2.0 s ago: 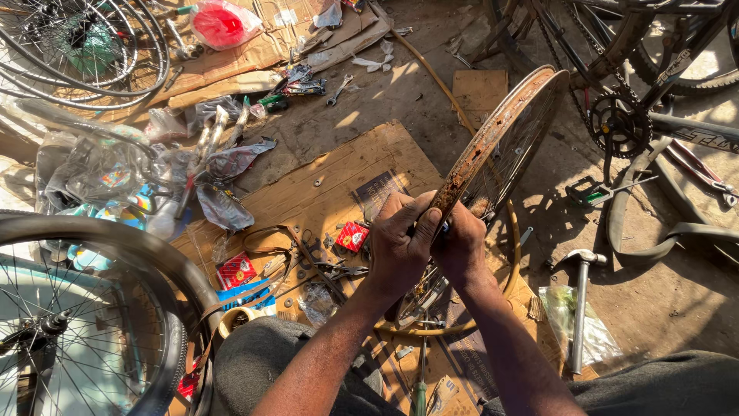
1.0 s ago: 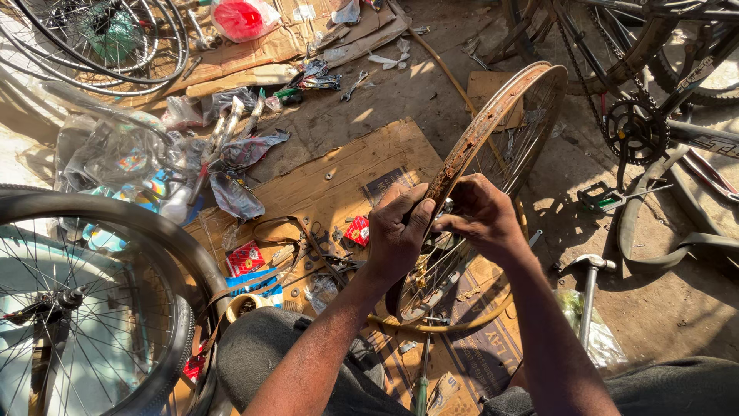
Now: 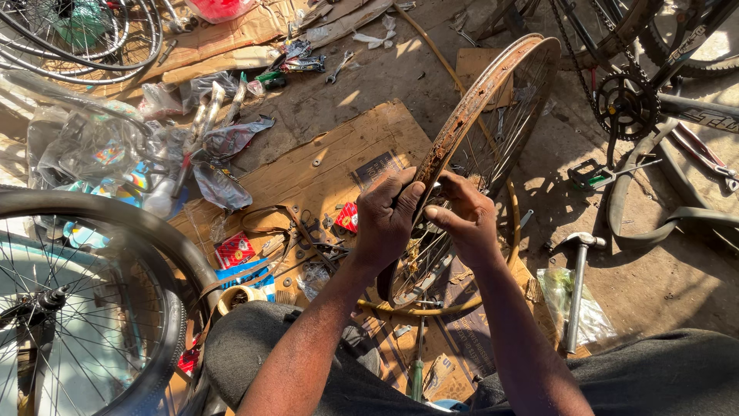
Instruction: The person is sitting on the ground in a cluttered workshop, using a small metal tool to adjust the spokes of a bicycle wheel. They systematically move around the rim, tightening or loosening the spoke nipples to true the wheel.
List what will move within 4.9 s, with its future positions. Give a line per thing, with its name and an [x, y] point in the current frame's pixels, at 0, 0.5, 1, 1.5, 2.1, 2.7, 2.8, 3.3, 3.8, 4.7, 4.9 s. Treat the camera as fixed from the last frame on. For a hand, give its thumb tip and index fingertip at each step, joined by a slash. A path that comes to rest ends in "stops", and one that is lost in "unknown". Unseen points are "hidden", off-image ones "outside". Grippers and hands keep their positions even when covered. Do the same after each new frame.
rusty spoked bicycle wheel: [469, 173] [454, 182] [452, 184] [448, 182] [452, 184] [453, 182] [451, 182] [457, 176] [458, 167] [454, 176] [448, 178]
small metal spoke wrench: [427, 208] [409, 206] [426, 180] [407, 196] [414, 187] [413, 199] [412, 202] [419, 185] [415, 195] [422, 203] [423, 202]
left hand: [419, 185]/[422, 170] [393, 190]/[394, 177] [396, 196]/[402, 181] [389, 174]/[391, 153] [399, 175]/[405, 157] [407, 177]/[415, 159] [405, 180]/[415, 170] [403, 180]/[409, 161] [403, 176]/[413, 160] [406, 185]/[414, 166] [401, 186]/[406, 165]
right hand: [431, 211]/[434, 176] [404, 217]/[410, 201] [428, 194]/[428, 175] [403, 206]/[403, 186] [402, 194]/[407, 180] [394, 188]/[402, 175] [385, 203]/[393, 191] [396, 185]/[413, 179] [425, 201]/[415, 184] [404, 186]/[417, 192] [401, 196]/[418, 198]

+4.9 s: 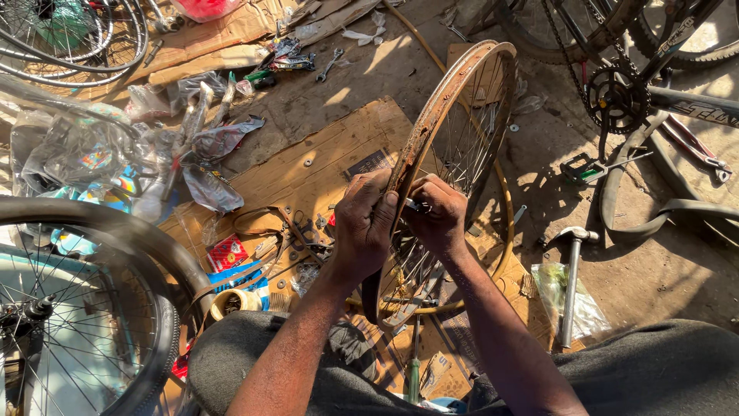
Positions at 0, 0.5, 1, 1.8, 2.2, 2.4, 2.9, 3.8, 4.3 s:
rusty spoked bicycle wheel: [440, 183] [438, 185] [403, 170] [423, 222] [430, 229] [444, 199] [418, 174] [422, 182] [425, 176]
small metal spoke wrench: [417, 206] [431, 179] [348, 200] [432, 189] [424, 192] [421, 193] [411, 196] [396, 211] [387, 196]
left hand: [393, 191]/[398, 170] [385, 198]/[399, 177] [324, 180]/[329, 158] [394, 206]/[393, 198] [420, 271]/[406, 242] [422, 266]/[406, 232] [384, 210]/[383, 180] [382, 191]/[382, 181] [371, 183]/[364, 168]
right hand: [394, 200]/[411, 201] [426, 186]/[430, 177] [342, 209]/[347, 192] [428, 196]/[431, 188] [437, 203]/[434, 199] [436, 202]/[435, 197] [410, 205]/[409, 193] [398, 212]/[393, 201] [401, 200]/[389, 190]

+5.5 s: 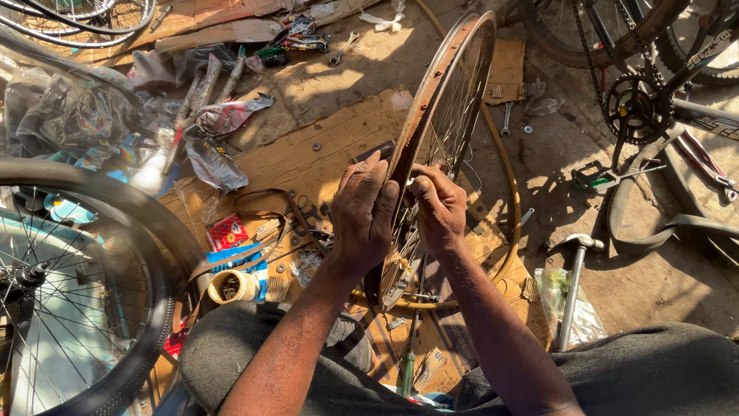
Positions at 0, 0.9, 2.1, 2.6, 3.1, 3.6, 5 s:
rusty spoked bicycle wheel: [431, 164] [439, 163] [433, 170] [436, 172] [453, 162] [423, 177] [439, 181]
small metal spoke wrench: [411, 184] [414, 194] [411, 199] [401, 190] [390, 201] [381, 211] [404, 192]
left hand: [392, 183]/[386, 161] [389, 188]/[392, 164] [384, 180]/[385, 162] [381, 178]/[379, 158] [398, 188]/[399, 160] [368, 158]/[370, 152] [389, 177]/[393, 163]
right hand: [422, 180]/[405, 170] [420, 201]/[406, 166] [392, 185]/[406, 187] [396, 191]/[406, 173] [415, 166]/[405, 175] [391, 221]/[387, 208] [411, 196]/[400, 178]

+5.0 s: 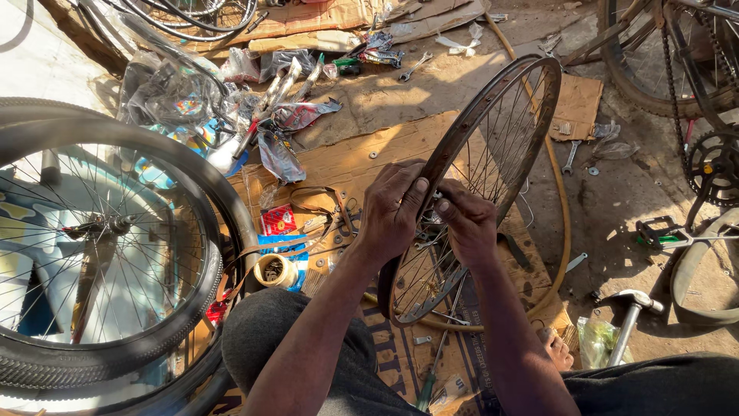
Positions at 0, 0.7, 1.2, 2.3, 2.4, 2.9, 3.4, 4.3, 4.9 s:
rusty spoked bicycle wheel: [471, 191] [480, 184] [471, 186] [466, 189] [465, 189] [473, 190] [456, 190] [470, 193] [462, 181]
small metal spoke wrench: [438, 198] [441, 188] [433, 203] [431, 205] [427, 209] [443, 211] [418, 213] [420, 208] [422, 204]
left hand: [424, 178]/[431, 168] [426, 174]/[427, 161] [424, 177]/[424, 160] [420, 181]/[423, 162] [420, 183]/[423, 165] [430, 190]/[439, 178] [408, 186]/[415, 168] [431, 192]/[436, 179] [407, 181]/[412, 162]
right hand: [444, 202]/[437, 184] [428, 204]/[431, 184] [429, 202]/[440, 169] [431, 206]/[430, 193] [433, 204]/[435, 185] [443, 214]/[428, 195] [422, 219]/[424, 203] [430, 191]/[440, 192] [426, 204]/[430, 171]

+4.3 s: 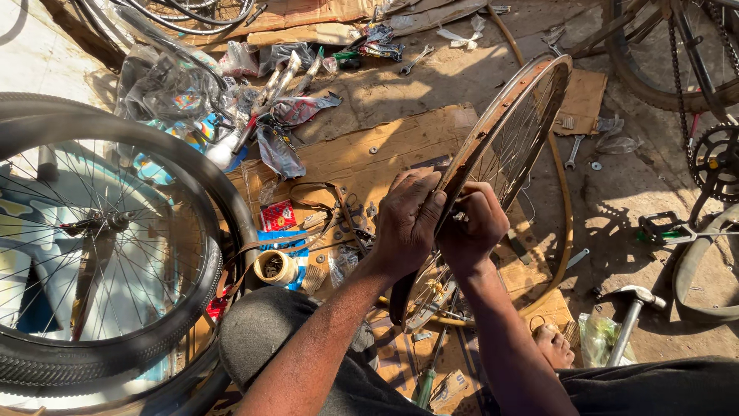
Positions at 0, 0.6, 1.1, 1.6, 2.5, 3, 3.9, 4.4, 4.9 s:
rusty spoked bicycle wheel: [480, 194] [472, 182] [469, 195] [469, 193] [474, 193] [477, 195] [463, 195] [484, 191] [474, 187]
small metal spoke wrench: [428, 208] [430, 205] hidden hidden [435, 217] [467, 177] [439, 201] [431, 189] [424, 178]
left hand: [441, 193]/[446, 179] [416, 181]/[420, 162] [426, 195]/[425, 175] [431, 193]/[435, 182] [424, 189]/[428, 176] [433, 191]/[436, 177] [427, 177]/[430, 164] [431, 175]/[436, 161] [412, 165]/[420, 153]
right hand: [438, 191]/[449, 192] [434, 204]/[438, 171] [424, 209]/[426, 194] [427, 189]/[438, 192] [431, 218]/[430, 194] [461, 184]/[473, 176] [425, 205]/[435, 190] [443, 167]/[427, 177] [411, 209]/[419, 183]

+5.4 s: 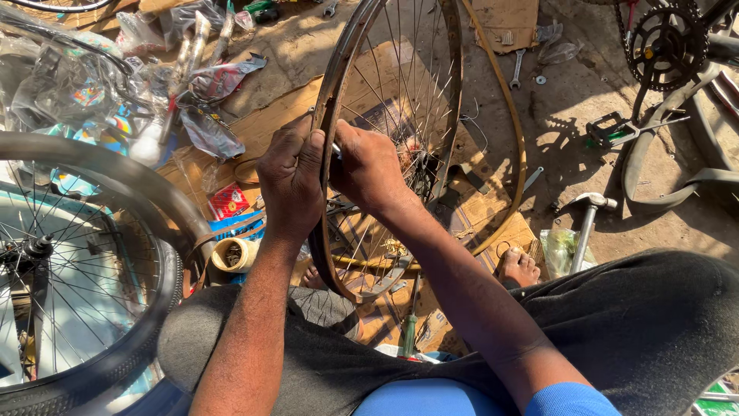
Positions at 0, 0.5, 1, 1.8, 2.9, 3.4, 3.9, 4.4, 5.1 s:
rusty spoked bicycle wheel: [388, 139] [382, 150] [382, 149] [380, 152] [364, 144] [375, 142] [372, 141] [382, 132] [388, 134]
small metal spoke wrench: [336, 150] [355, 142] [352, 155] [378, 152] [369, 150] [349, 170] [352, 150] [355, 157] [362, 140]
left hand: [318, 134]/[324, 119] [329, 138]/[334, 118] [331, 143]/[334, 127] [336, 142]/[340, 124] [338, 131]/[344, 111] [333, 139]/[338, 118] [332, 133]/[336, 117] [338, 135]/[343, 120] [336, 127]/[341, 139]
right hand: [322, 147]/[331, 139] [343, 157]/[348, 140] [356, 162]/[353, 145] [344, 159]/[361, 141] [350, 164]/[349, 146] [343, 168]/[341, 130] [326, 147]/[344, 137] [352, 168]/[364, 130] [381, 141]/[371, 124]

